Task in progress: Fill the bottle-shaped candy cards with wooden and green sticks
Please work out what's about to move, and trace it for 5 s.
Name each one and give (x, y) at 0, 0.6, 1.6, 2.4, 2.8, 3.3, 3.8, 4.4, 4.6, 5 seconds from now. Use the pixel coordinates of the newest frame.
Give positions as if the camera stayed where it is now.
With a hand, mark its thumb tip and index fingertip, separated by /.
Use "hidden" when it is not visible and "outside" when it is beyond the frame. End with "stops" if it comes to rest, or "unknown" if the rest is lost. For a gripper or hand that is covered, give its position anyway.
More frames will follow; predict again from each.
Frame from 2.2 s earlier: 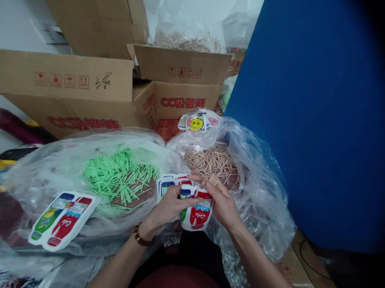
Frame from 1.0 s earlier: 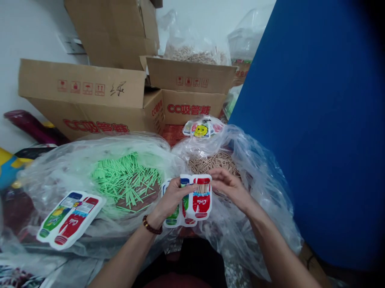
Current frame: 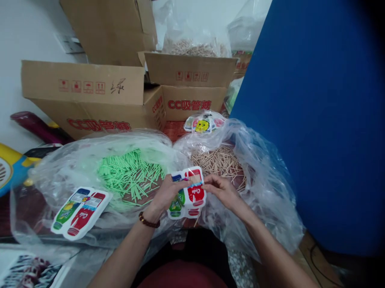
bottle-shaped candy card: (187, 189) (179, 195) (194, 204) (194, 207) (193, 206) (184, 197) (180, 199) (171, 200) stops
bunch of wooden sticks: (194, 179) (184, 184) (201, 198) (201, 199) (201, 198) (193, 188) hidden hidden hidden hidden
single wooden stick: (197, 222) hidden (205, 181) (202, 182) (198, 191) hidden hidden hidden hidden hidden
left hand: (192, 184)/(191, 182) (182, 187)/(184, 182) (197, 203)/(200, 192) (199, 202)/(200, 188) (200, 199)/(200, 186) (180, 193)/(173, 179) (167, 200)/(158, 182) (71, 212)/(65, 205) (72, 210)/(65, 203) (71, 207)/(64, 201)
right hand: (203, 190)/(201, 189) (195, 224)/(193, 225) (211, 171)/(211, 167) (204, 176)/(206, 173) (199, 185)/(195, 189) (193, 188)/(191, 179) (182, 186)/(180, 182) (145, 181)/(143, 183) (134, 198)/(129, 194) (125, 190)/(126, 190)

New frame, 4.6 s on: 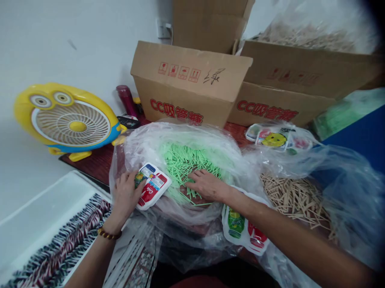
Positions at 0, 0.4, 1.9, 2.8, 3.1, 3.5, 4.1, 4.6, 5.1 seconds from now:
bottle-shaped candy card: (149, 185) (149, 185) (147, 184) (142, 183) (141, 183) (142, 183) (172, 219) (199, 229) (214, 237)
bunch of green sticks: hidden hidden hidden (183, 180) (186, 174) (191, 172) (199, 182) (208, 185) (214, 192)
left hand: (144, 179)/(138, 171) (143, 176)/(138, 168) (142, 171)/(140, 169) (142, 170)/(139, 170) (140, 170)/(139, 169) (138, 171)/(139, 169) (173, 194)/(168, 196) (196, 200)/(192, 207) (207, 205)/(202, 216)
right hand: (194, 193)/(189, 186) (186, 180)/(184, 180) (183, 181)/(182, 183) (180, 182)/(178, 182) (184, 173)/(182, 173) (187, 174)/(186, 176) (191, 179)/(192, 181) (207, 186)/(208, 193) unknown

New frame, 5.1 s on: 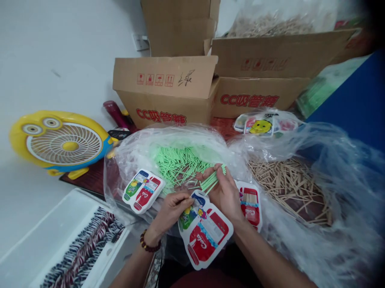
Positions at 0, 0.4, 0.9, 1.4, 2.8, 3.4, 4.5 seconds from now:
bottle-shaped candy card: (204, 228) (204, 217) (197, 210) (193, 196) (233, 199) (242, 216) (251, 225)
bunch of green sticks: (196, 186) (200, 191) (188, 197) (184, 193) (220, 188) hidden hidden
left hand: (194, 199)/(191, 210) (193, 196)/(193, 199) (186, 191)/(189, 192) (180, 189)/(184, 195) (230, 196)/(226, 186) (245, 209)/(241, 206) (258, 219)/(253, 217)

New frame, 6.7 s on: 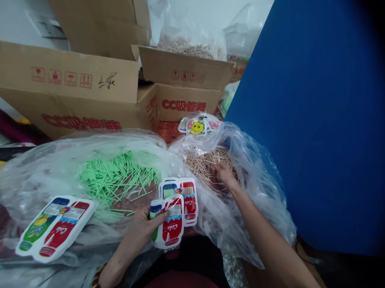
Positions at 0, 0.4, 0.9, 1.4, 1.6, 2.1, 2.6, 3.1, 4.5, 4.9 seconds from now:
bottle-shaped candy card: (167, 222) (170, 221) (170, 221) (171, 222) (170, 223) (186, 216) (204, 217) (204, 213) (192, 196) (180, 224)
bunch of wooden sticks: hidden (214, 172) (216, 175) (214, 175) (215, 175) (230, 167) (227, 174) (222, 181) (200, 188) (188, 213)
left hand: (170, 213)/(170, 211) (173, 213)/(171, 211) (174, 213)/(171, 210) (177, 213)/(174, 212) (176, 213)/(173, 212) (191, 206)/(190, 205) (209, 206)/(206, 207) (208, 203)/(207, 198) (195, 191)/(190, 185) (182, 217)/(181, 203)
right hand: (211, 163)/(209, 167) (211, 171)/(209, 169) (218, 171)/(216, 168) (210, 177)/(210, 173) (212, 175)/(209, 174) (229, 163)/(229, 161) (229, 170)/(227, 169) (220, 179)/(218, 177) (196, 194)/(195, 186) (185, 221)/(181, 210)

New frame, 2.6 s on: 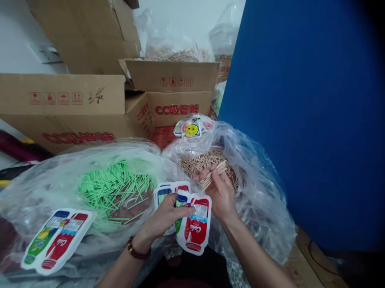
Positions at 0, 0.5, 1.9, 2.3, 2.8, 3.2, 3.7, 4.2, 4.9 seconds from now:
bottle-shaped candy card: (193, 222) (193, 217) (181, 201) (170, 230) (171, 210) (171, 210) (168, 216) (181, 211) hidden
stack of filled candy cards: (170, 202) (170, 202) (170, 202) (170, 202) (170, 202) (170, 202) (163, 219) (175, 213) (164, 230)
bunch of wooden sticks: (213, 175) (210, 183) (189, 191) (178, 218) (179, 201) (179, 201) hidden hidden hidden
left hand: (197, 210)/(196, 210) (196, 207)/(197, 201) (182, 195)/(180, 189) (171, 223)/(171, 208) (163, 209)/(157, 190) (163, 210)/(153, 190) (163, 215)/(145, 190) (171, 213)/(169, 197) (166, 235)/(157, 210)
right hand: (214, 172)/(212, 170) (207, 181)/(205, 179) (184, 199)/(184, 190) (175, 227)/(172, 215) (181, 199)/(188, 190) unknown

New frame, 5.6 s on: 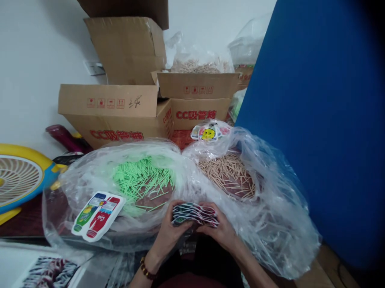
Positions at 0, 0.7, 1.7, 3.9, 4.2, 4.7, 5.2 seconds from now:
bottle-shaped candy card: (99, 215) (99, 215) (99, 215) (99, 215) (98, 216) (98, 233) (153, 243)
stack of filled candy cards: (195, 214) (195, 216) outside hidden hidden hidden hidden
left hand: (192, 222)/(184, 204) (191, 218)/(187, 208) (100, 281)/(109, 269) unknown
right hand: (198, 230)/(200, 208) (198, 230)/(195, 204) (124, 269)/(103, 277) (159, 234)/(147, 237) (167, 231)/(154, 235) (142, 208)/(137, 205) (153, 212)/(157, 217)

